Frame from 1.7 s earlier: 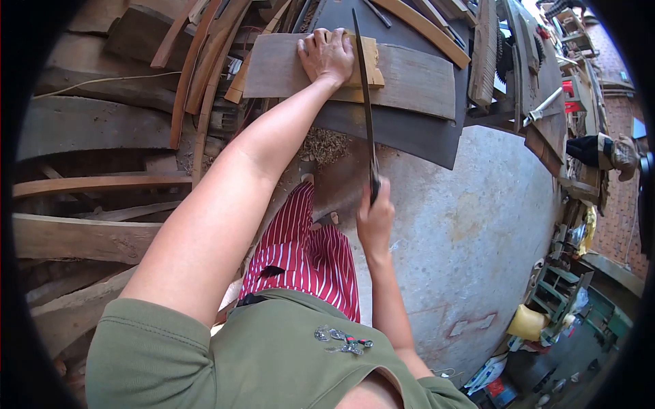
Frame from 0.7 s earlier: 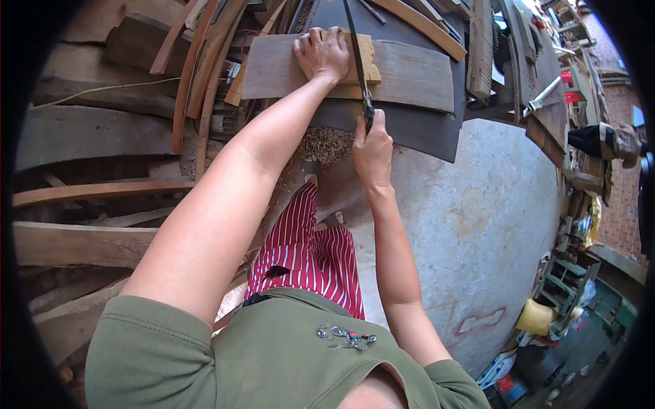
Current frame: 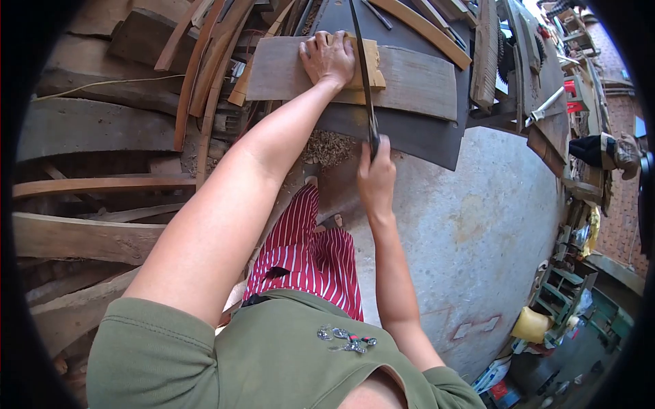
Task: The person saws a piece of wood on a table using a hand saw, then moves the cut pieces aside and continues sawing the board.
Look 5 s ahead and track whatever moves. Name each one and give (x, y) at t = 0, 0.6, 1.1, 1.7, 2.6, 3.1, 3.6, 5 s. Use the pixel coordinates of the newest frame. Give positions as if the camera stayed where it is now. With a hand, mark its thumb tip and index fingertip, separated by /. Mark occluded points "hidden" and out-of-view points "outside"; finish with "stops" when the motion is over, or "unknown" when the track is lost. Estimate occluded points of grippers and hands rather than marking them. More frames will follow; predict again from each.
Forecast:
hand saw with black handle: (365, 74) (366, 79) (364, 65) (365, 69) (368, 109) (371, 122) (369, 102) (368, 105)
right hand: (367, 145)/(373, 144) (368, 152)/(374, 146) (367, 136)/(373, 133) (366, 138)/(373, 134) (371, 190)/(377, 182) (372, 201)/(377, 195) (369, 176)/(376, 168) (372, 182)/(377, 176)

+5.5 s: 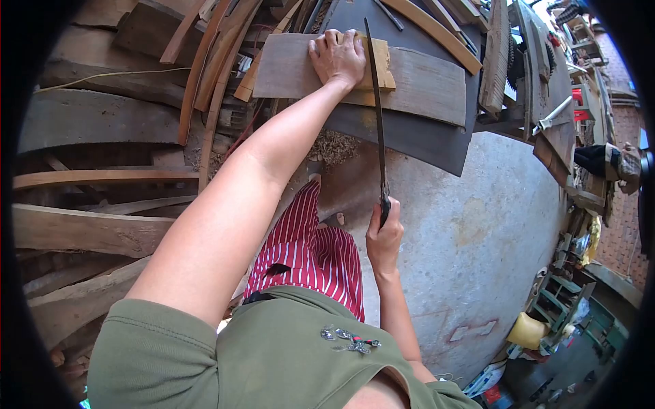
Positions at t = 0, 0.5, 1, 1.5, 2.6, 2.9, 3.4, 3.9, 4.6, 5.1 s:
hand saw with black handle: (380, 122) (379, 114) (378, 98) (376, 76) (374, 60) (384, 122) (382, 113) (375, 67) (383, 116) (377, 81)
right hand: (377, 205)/(383, 196) (376, 193)/(382, 186) (377, 174)/(383, 169) (377, 145)/(384, 139) (378, 122)/(385, 120) (385, 198)/(390, 195) (384, 189)/(388, 186) (378, 132)/(387, 130) (382, 193)/(388, 190) (380, 152)/(387, 150)

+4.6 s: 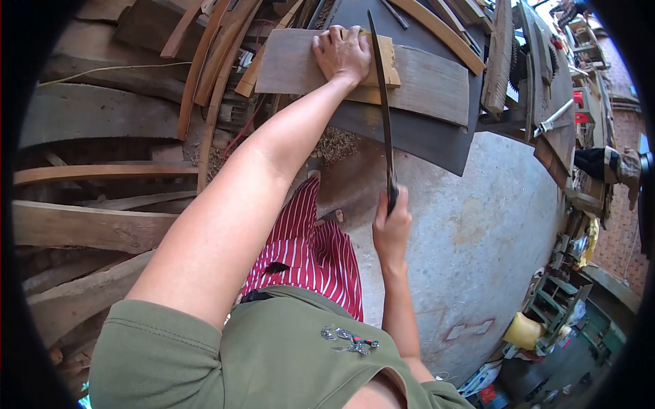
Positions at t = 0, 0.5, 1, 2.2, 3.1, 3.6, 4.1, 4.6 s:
hand saw with black handle: (386, 115) (381, 79) (379, 58) (378, 53) (386, 113) (385, 114) (381, 85) (379, 65)
right hand: (384, 193)/(389, 190) (383, 150)/(389, 149) (382, 122)/(390, 120) (384, 118)/(390, 119) (387, 192)/(392, 188) (384, 192)/(391, 188) (381, 163)/(388, 159) (380, 132)/(387, 131)

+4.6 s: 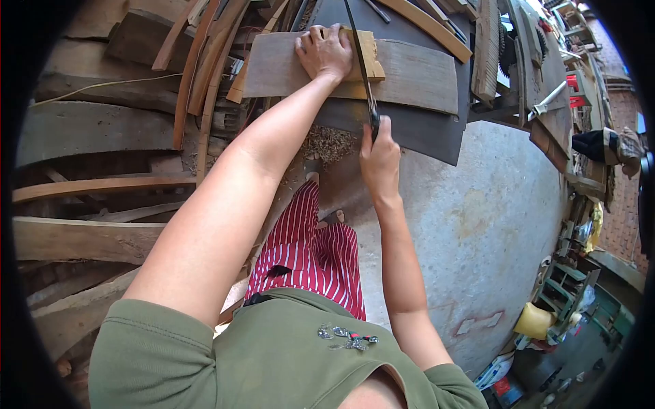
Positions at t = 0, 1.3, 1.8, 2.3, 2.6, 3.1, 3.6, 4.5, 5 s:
hand saw with black handle: (361, 60) (369, 87) (361, 56) (359, 52) (370, 106) (365, 71) (362, 57) (370, 96) (373, 116)
right hand: (368, 126)/(375, 126) (372, 165)/(380, 157) (367, 123)/(374, 123) (369, 118)/(376, 115) (375, 187)/(380, 181) (371, 142)/(377, 138) (369, 124)/(376, 124) (378, 175)/(384, 172) (375, 201)/(382, 191)

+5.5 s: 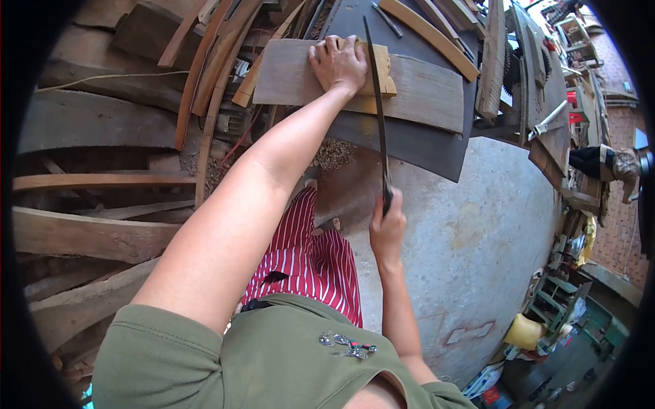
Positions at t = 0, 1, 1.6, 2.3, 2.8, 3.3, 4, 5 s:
hand saw with black handle: (381, 117) (374, 65) (376, 76) (377, 77) (373, 61) (377, 78) (373, 61) (383, 129)
right hand: (379, 198)/(386, 190) (378, 136)/(384, 132) (378, 147)/(385, 142) (376, 146)/(383, 145) (381, 129)/(387, 130) (384, 147)/(390, 147) (378, 124)/(385, 125) (380, 212)/(386, 203)

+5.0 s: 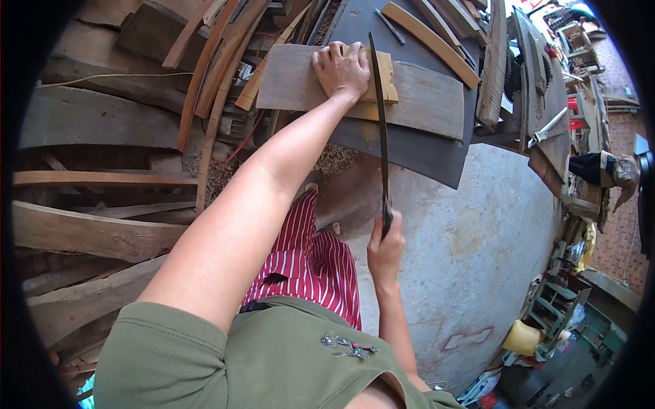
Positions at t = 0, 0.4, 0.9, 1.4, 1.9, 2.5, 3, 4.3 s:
hand saw with black handle: (384, 135) (380, 102) (375, 79) (382, 65) (434, 97) (390, 69) (409, 81) (388, 90)
small yellow wood block: (375, 77) (375, 76) (371, 75) (371, 76) (371, 78) (360, 72) (351, 64) (352, 66)
left hand: (363, 53)/(355, 45) (364, 53)/(357, 45) (360, 53)/(354, 45) (361, 54)/(354, 46) (361, 54)/(354, 45) (345, 55)/(332, 45) (345, 62)/(330, 41) (337, 53)/(325, 44)
right hand: (380, 217)/(386, 208) (378, 176)/(384, 172) (377, 148)/(383, 146) (385, 147)/(390, 143) (436, 151)/(446, 145) (416, 141)/(423, 133) (441, 152)/(443, 144) (432, 160)/(433, 154)

